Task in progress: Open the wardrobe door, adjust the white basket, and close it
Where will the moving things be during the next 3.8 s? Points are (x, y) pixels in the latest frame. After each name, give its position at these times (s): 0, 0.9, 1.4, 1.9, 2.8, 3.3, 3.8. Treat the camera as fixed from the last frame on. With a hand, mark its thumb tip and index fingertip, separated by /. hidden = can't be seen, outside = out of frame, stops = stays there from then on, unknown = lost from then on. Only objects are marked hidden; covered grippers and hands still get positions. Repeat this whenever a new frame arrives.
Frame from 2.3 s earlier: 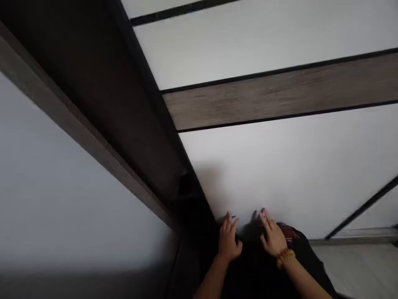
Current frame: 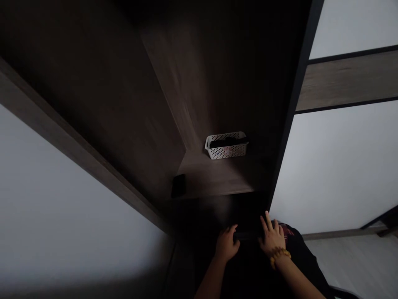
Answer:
white sliding wardrobe door with wood stripe: (345, 129) (390, 128) stops
white perforated plastic basket: (226, 147) (226, 147) (215, 134) (216, 133) (218, 175) stops
black folded umbrella: (226, 142) (226, 142) (226, 142) (226, 142) (226, 142) (226, 142) (220, 171)
left hand: (235, 242)/(238, 226) (225, 216)/(228, 206) (209, 152)/(206, 144) (207, 145)/(205, 144) (200, 181)/(197, 179) (200, 187)/(198, 184) (211, 189)/(208, 179)
right hand: (263, 237)/(260, 217) (252, 213)/(252, 198) (234, 151)/(235, 141) unknown

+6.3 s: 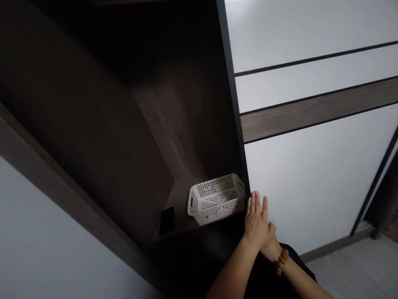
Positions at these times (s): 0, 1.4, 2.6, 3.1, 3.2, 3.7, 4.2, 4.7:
white sliding wardrobe door with wood stripe: (314, 137) (276, 138) (263, 139) (253, 139) (253, 139) (253, 139) (254, 139) (260, 138)
left hand: (267, 225)/(267, 196) (243, 235)/(239, 212) (263, 242)/(252, 224) (278, 246)/(296, 268) (275, 249)/(298, 273) (282, 245)/(275, 248) (262, 241)/(248, 226) (262, 244)/(250, 227)
right hand: (253, 231)/(256, 210) (303, 208)/(309, 188) (306, 217)/(307, 197) (308, 229)/(314, 254) (309, 228)/(320, 257) (306, 241)/(307, 245) (304, 232)/(298, 211) (295, 236)/(287, 215)

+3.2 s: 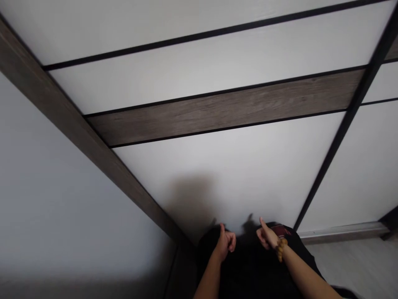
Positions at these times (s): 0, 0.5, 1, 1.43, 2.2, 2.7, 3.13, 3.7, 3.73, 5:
white sliding wardrobe door with wood stripe: (229, 127) (229, 127) (229, 128) (236, 127) (243, 127) (246, 129) (241, 132) (233, 137) (232, 137) (249, 143)
left hand: (220, 224)/(232, 245) (229, 223)/(228, 223) (217, 215)/(205, 202) (216, 218)/(208, 204) (199, 222)/(183, 215) (193, 221)/(180, 213) (192, 222)/(190, 210) (196, 226)/(200, 209) (196, 226)/(200, 209) (191, 221)/(194, 207)
right hand: (261, 219)/(261, 241) (256, 227)/(257, 229) (254, 220)/(254, 203) (247, 220)/(243, 203) (245, 221)/(238, 205) (234, 223)/(231, 206) (223, 223)/(216, 207) (215, 221)/(205, 207) (214, 221)/(204, 207) (222, 212)/(229, 199)

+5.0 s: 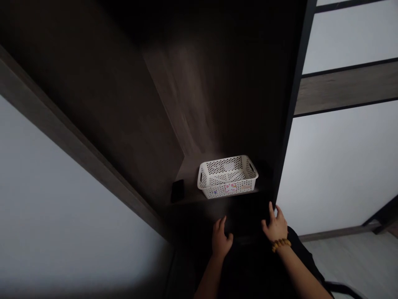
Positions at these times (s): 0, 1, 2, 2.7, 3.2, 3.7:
white sliding wardrobe door with wood stripe: (345, 125) (347, 137) (347, 137) (347, 137) hidden hidden
white perforated plastic basket: (228, 177) (228, 177) (227, 168) (218, 155) (215, 145) (216, 142)
black folded umbrella: hidden hidden (228, 164) (218, 151) (216, 142) (216, 139)
left hand: (228, 236)/(226, 218) (247, 272)/(251, 240) (216, 173)/(209, 164) (213, 159)/(205, 155) (211, 148)/(205, 145) (210, 144)/(205, 142)
right hand: (265, 218)/(270, 203) (277, 207)/(274, 202) (235, 172)/(241, 158) (228, 157)/(232, 148) (223, 146)/(228, 139) (222, 142)/(227, 136)

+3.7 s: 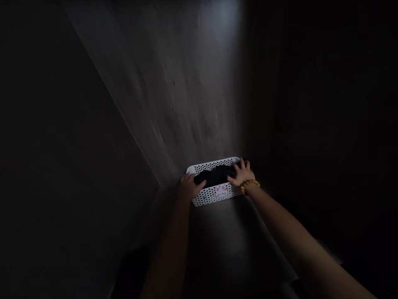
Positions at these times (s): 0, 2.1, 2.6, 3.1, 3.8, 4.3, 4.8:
white perforated plastic basket: (216, 183) outside outside outside outside hidden hidden
black folded umbrella: (216, 175) outside outside outside outside hidden hidden

